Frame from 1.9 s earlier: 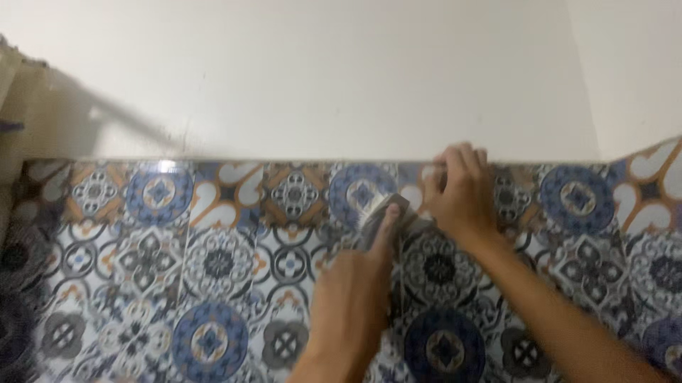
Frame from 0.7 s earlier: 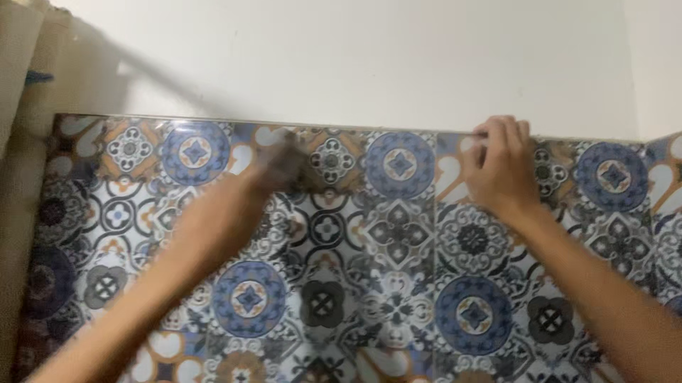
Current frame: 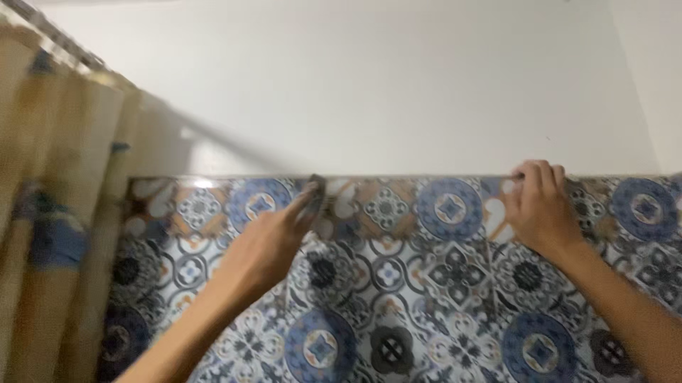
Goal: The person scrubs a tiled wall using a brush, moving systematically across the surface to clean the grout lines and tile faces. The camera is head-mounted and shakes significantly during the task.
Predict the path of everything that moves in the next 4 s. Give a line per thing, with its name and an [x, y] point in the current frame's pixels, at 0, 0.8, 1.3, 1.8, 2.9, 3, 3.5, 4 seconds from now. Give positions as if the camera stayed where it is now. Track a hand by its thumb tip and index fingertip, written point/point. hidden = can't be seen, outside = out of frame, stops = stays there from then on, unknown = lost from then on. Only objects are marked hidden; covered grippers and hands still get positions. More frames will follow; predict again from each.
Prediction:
gray scrub brush: [308, 202] [385, 186] [378, 225] [449, 282] [421, 198] [448, 215] [437, 201] [427, 192]
left hand: [306, 219]/[313, 189] [391, 204]/[401, 163] [371, 238]/[380, 196] [444, 315]/[454, 261] [428, 209]/[426, 167] [454, 236]/[450, 194] [439, 219]/[455, 181] [425, 215]/[435, 174]

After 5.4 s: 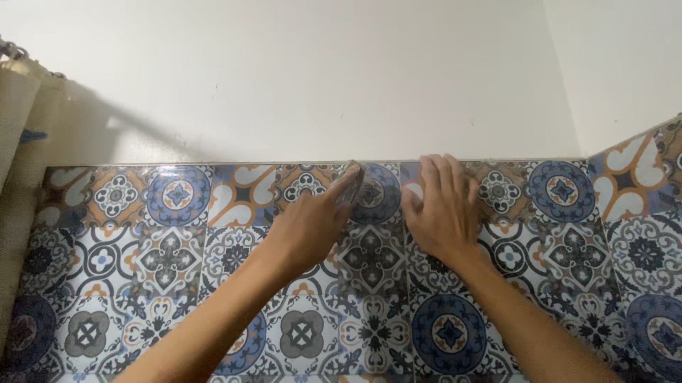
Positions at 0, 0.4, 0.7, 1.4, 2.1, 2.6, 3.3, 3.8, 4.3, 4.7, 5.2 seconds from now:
gray scrub brush: [347, 185] [357, 180] [326, 191] [299, 170] [327, 223] [326, 175] [342, 258] [364, 210] [352, 176] [324, 185] [345, 244]
left hand: [348, 208]/[355, 164] [358, 202]/[368, 164] [321, 205]/[339, 177] [296, 187]/[310, 145] [318, 225]/[331, 198] [325, 201]/[334, 174] [323, 276]/[350, 237] [360, 221]/[368, 213] [353, 198]/[358, 164] [326, 201]/[333, 162] [323, 255]/[344, 223]

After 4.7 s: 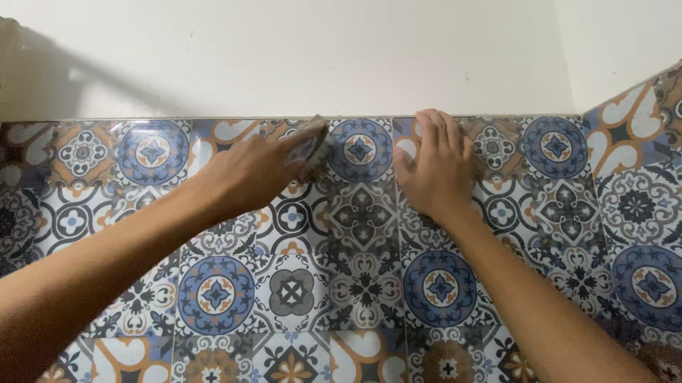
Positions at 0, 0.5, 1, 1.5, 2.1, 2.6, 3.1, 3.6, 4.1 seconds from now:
gray scrub brush: [310, 144] [331, 206] [359, 232] [357, 195] [362, 197] [358, 140] [345, 136] [343, 159] [337, 254]
left hand: [312, 160]/[320, 120] [308, 218]/[330, 186] [342, 242]/[375, 207] [359, 199]/[371, 163] [362, 215]/[383, 188] [354, 158]/[370, 130] [341, 149]/[342, 123] [345, 166]/[350, 141] [331, 264]/[355, 235]

